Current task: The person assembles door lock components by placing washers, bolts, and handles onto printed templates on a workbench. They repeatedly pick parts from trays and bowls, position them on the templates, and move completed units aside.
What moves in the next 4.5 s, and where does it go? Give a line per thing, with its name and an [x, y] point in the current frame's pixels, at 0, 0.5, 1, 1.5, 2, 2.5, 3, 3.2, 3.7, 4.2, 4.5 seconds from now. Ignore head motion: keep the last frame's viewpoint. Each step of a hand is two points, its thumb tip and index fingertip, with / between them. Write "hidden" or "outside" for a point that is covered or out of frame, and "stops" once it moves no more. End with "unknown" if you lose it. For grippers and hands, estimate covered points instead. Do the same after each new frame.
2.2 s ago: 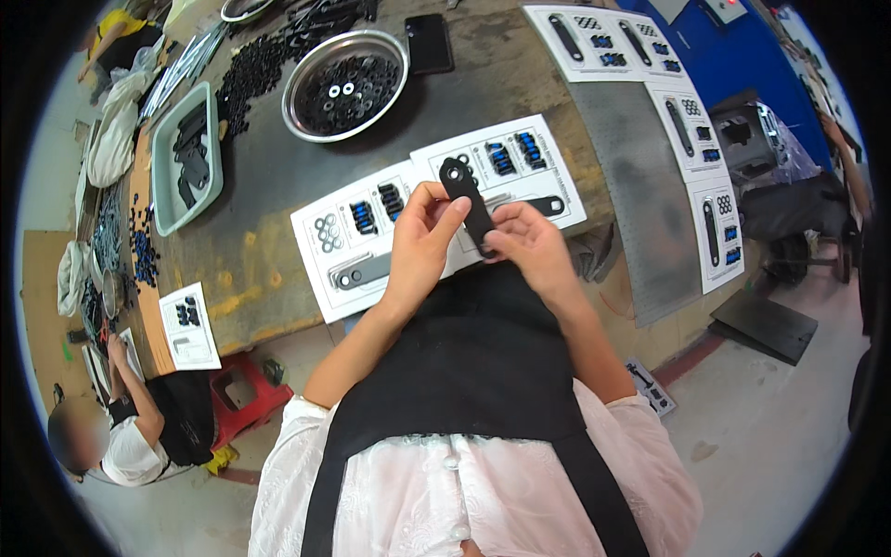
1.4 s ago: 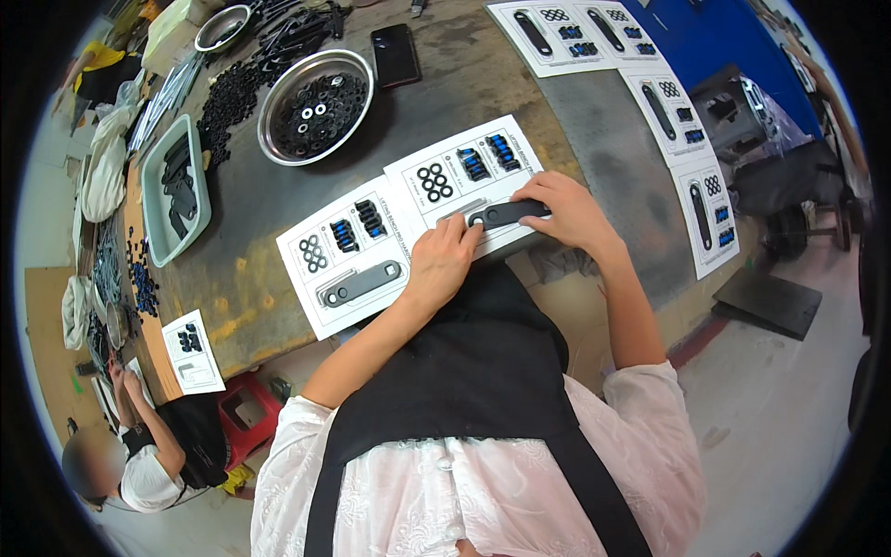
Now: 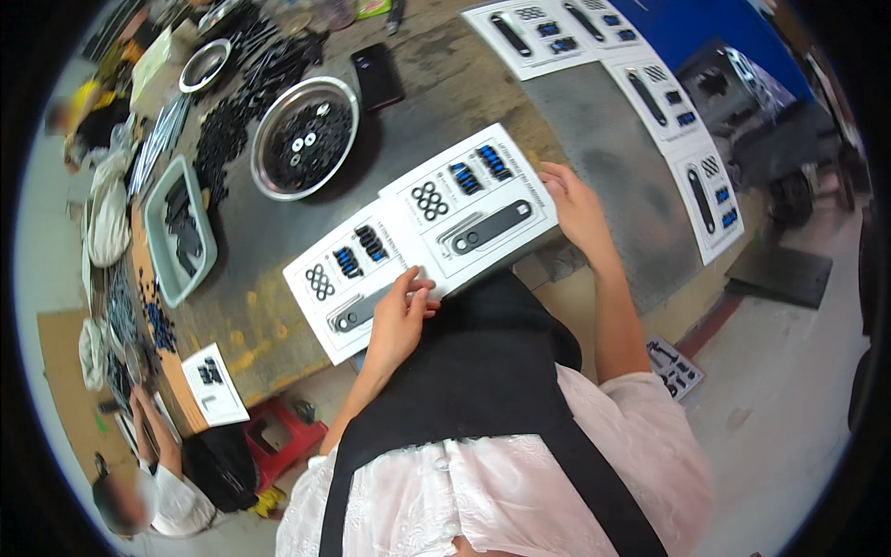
white printed hardware card: [469, 209] [479, 206] [560, 193] [592, 176] [597, 137] [599, 123] stops
white printed hardware card: [348, 278] [348, 278] [348, 278] [348, 278] [348, 278] [348, 278] [348, 278] [348, 278] [348, 278] [367, 275] [376, 271]
black flat metal link plates: [491, 227] [488, 230] [558, 219] [578, 196] [580, 146] [581, 131] stops
left hand: [422, 288]/[417, 268] [424, 296]/[423, 275] [492, 269]/[483, 241] [512, 193]/[504, 174] [513, 118]/[515, 113] [516, 110]/[518, 104] [532, 137]/[531, 107] [534, 138]/[532, 106] [443, 199]/[432, 160] [338, 361]/[328, 345] [350, 358]/[336, 342]
right hand: [546, 182]/[543, 166] [528, 175]/[536, 173] [615, 198]/[616, 203] [637, 222]/[638, 219] [633, 200]/[632, 190] [632, 189]/[630, 180] [633, 189]/[630, 179] [633, 190]/[631, 181] [633, 181]/[632, 168] [425, 271]/[422, 241] [437, 269]/[430, 240]

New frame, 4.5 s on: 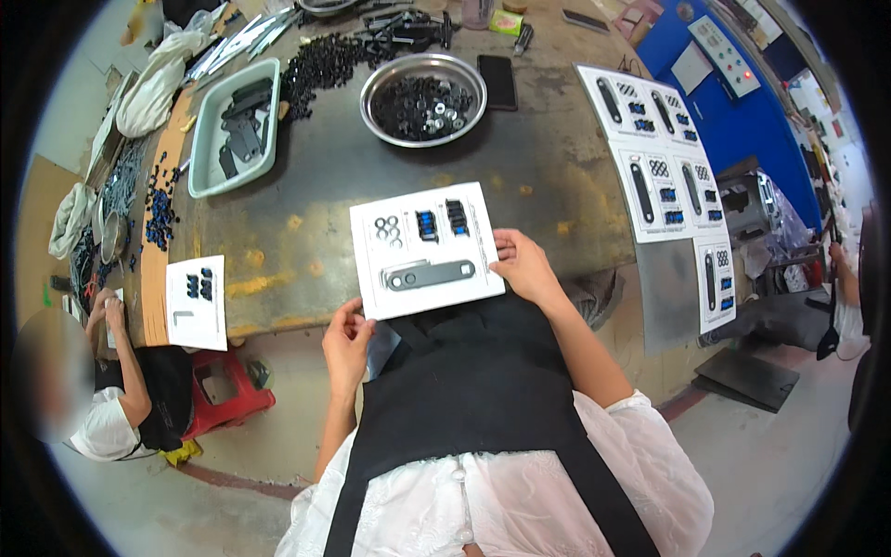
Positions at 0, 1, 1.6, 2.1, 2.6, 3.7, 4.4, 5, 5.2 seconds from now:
white printed hardware card: [426, 249] [641, 296] [650, 298] [656, 292] [660, 291] [671, 290] stops
white printed hardware card: [196, 302] [196, 302] [196, 302] [196, 302] [196, 302] [194, 312] [235, 293] [364, 252] [401, 239]
left hand: [369, 323]/[360, 303] [589, 264]/[597, 251] [610, 265]/[616, 253] [599, 262]/[625, 255] [596, 259]/[629, 250] [222, 280]/[210, 268] [196, 297]/[196, 297] [309, 267]/[301, 262] [350, 263]/[337, 253]
right hand: [489, 265]/[490, 238] [639, 357]/[658, 347] [637, 359]/[655, 354] [639, 358]/[662, 347] [642, 365]/[669, 343] [671, 255]/[659, 233] [535, 251]/[509, 239] [470, 264]/[459, 239] [501, 260]/[492, 235]

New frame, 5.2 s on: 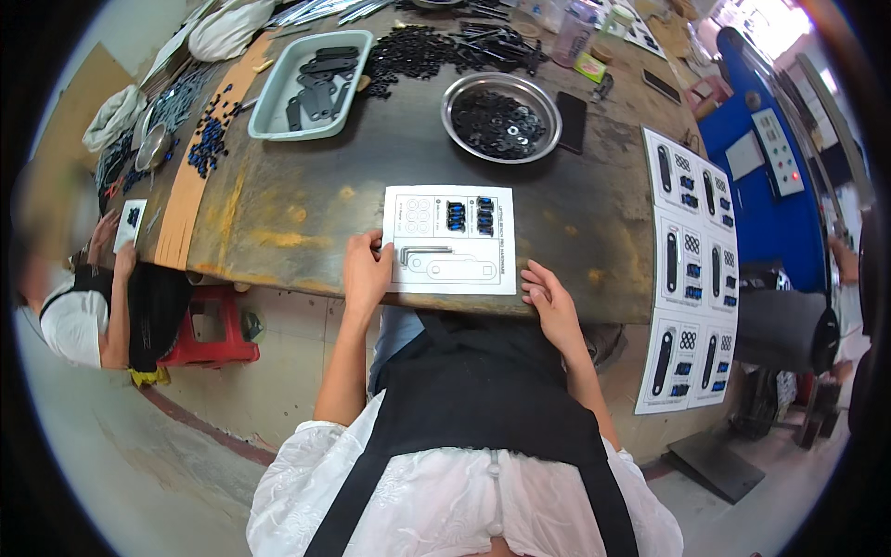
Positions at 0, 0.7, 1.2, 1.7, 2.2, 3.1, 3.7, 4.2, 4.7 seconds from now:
white printed hardware card: [448, 240] [492, 249] stops
handful of black washers: hidden hidden [496, 137] [458, 218] [468, 215] [469, 218] stops
left hand: [390, 246]/[380, 234] [418, 236]/[417, 241] [422, 237]/[421, 242] [422, 235]/[423, 242] [424, 235]/[424, 239] [455, 216]/[449, 214] [459, 220]/[453, 218] [471, 153]/[468, 161] [449, 247]/[457, 236]
right hand: [532, 289]/[531, 263] [527, 178]/[519, 168] [496, 146]/[495, 138] [466, 228]/[462, 215] [483, 216]/[481, 204] [481, 206]/[481, 204] [485, 239]/[478, 237] [489, 241]/[480, 235] [485, 250]/[473, 238]

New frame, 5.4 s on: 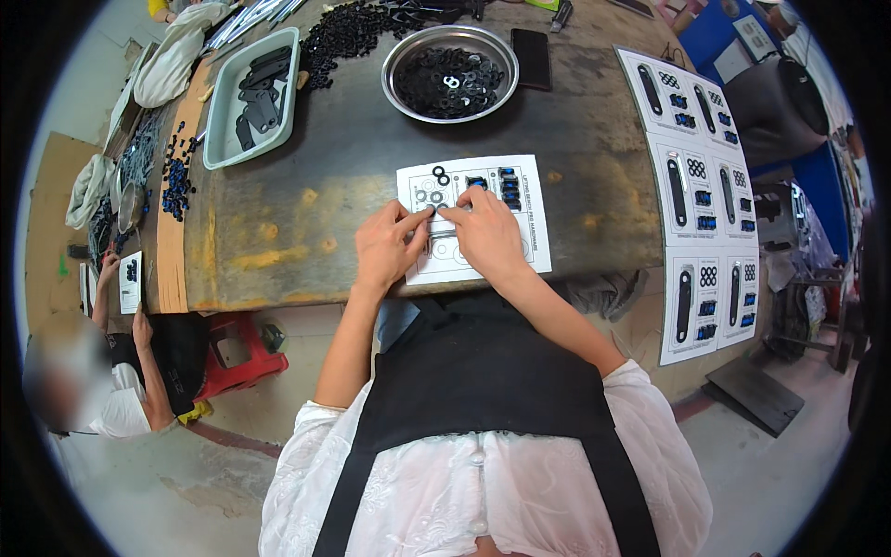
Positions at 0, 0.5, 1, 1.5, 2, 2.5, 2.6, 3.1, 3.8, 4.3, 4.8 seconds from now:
black flat metal link plates: hidden hidden hidden hidden hidden [252, 129] [248, 133] [405, 154] [499, 256] [507, 258] [481, 253]
left hand: [421, 224]/[426, 211] [421, 212]/[427, 200] [422, 189]/[428, 178] [419, 202]/[424, 188] [267, 107]/[260, 114] [277, 106]/[262, 117] [275, 110]/[262, 119] [404, 151]/[392, 155] [487, 250]/[492, 233] [473, 253]/[476, 246] [451, 268]/[449, 258]
right hand: [460, 222]/[444, 211] [460, 209]/[444, 201] [458, 191]/[446, 187] [460, 195]/[443, 189] [471, 192]/[455, 181] [498, 189]/[484, 179] [499, 188]/[485, 178] [438, 180]/[430, 154] [523, 245]/[510, 236] [524, 272]/[527, 243] [498, 262]/[495, 240]

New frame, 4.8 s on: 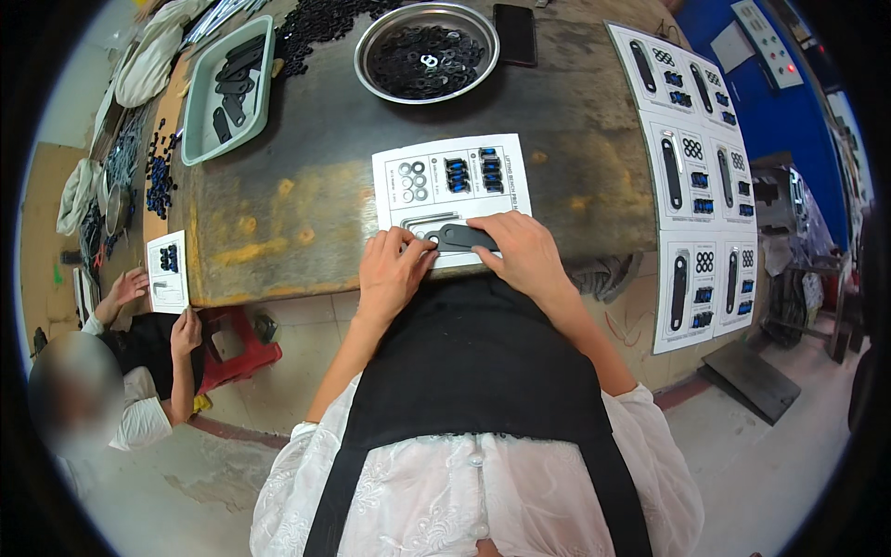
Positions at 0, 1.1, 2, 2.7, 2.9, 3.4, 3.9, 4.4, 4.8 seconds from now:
white printed hardware card: [452, 201] [452, 201] [471, 194] [551, 157] stops
white printed hardware card: [168, 272] [168, 272] [168, 272] [168, 272] [168, 272] [208, 263] [212, 263] [265, 242] [361, 215]
black flat metal link plates: [464, 238] [451, 232] [476, 223] [555, 179] [567, 182] [554, 184] stops
handful of black washers: [414, 182] [414, 182] [414, 182] [516, 131] [527, 130] stops
left hand: [433, 254]/[429, 245] [419, 250]/[419, 242] [386, 220]/[383, 208] [461, 168]/[468, 164] [324, 165]/[331, 156] [167, 277]/[164, 271] [169, 261]/[178, 266] [218, 241]/[226, 247] [303, 226]/[295, 225]
right hand: [482, 248]/[477, 225] [475, 245]/[470, 221] [555, 212]/[555, 189] [618, 178]/[621, 165] [619, 186]/[624, 168] [534, 197]/[522, 183] [469, 196]/[458, 189] [431, 238]/[417, 227] [463, 249]/[450, 220]

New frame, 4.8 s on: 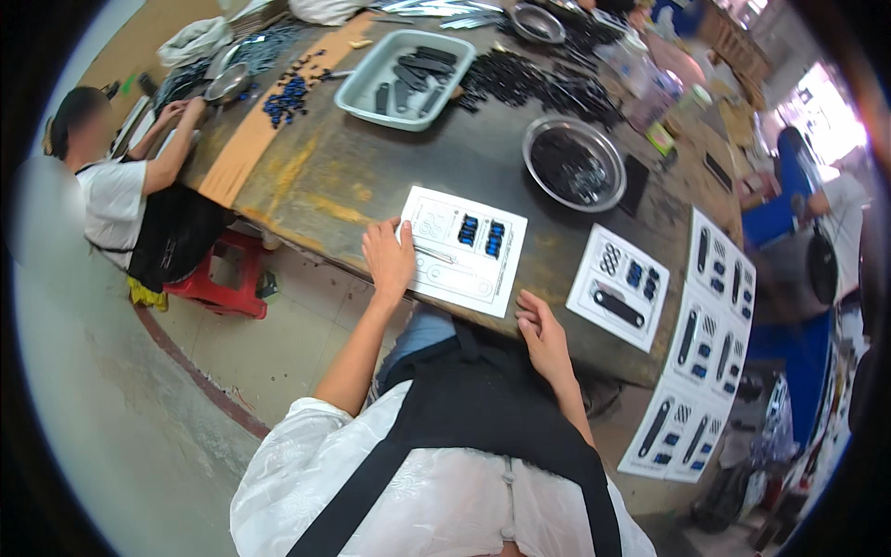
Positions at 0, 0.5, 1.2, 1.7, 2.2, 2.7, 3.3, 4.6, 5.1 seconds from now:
white printed hardware card: [462, 251] [495, 274] stops
handful of black washers: hidden hidden [567, 185] [565, 187] [482, 220] [476, 232] [472, 236] stops
left hand: [406, 227]/[396, 221] [435, 241]/[429, 237] [428, 226]/[436, 233] [429, 226]/[437, 235] [428, 226]/[435, 235] [433, 226]/[439, 235] [455, 250]/[462, 243] [453, 247]/[461, 240] [447, 245]/[451, 238]
right hand: [522, 321]/[524, 295] [559, 323]/[558, 300] [563, 194]/[566, 184] [562, 196]/[565, 186] [493, 222]/[493, 213] [492, 230]/[481, 212] [490, 264]/[477, 256] [487, 255]/[481, 249] [486, 237]/[482, 236]

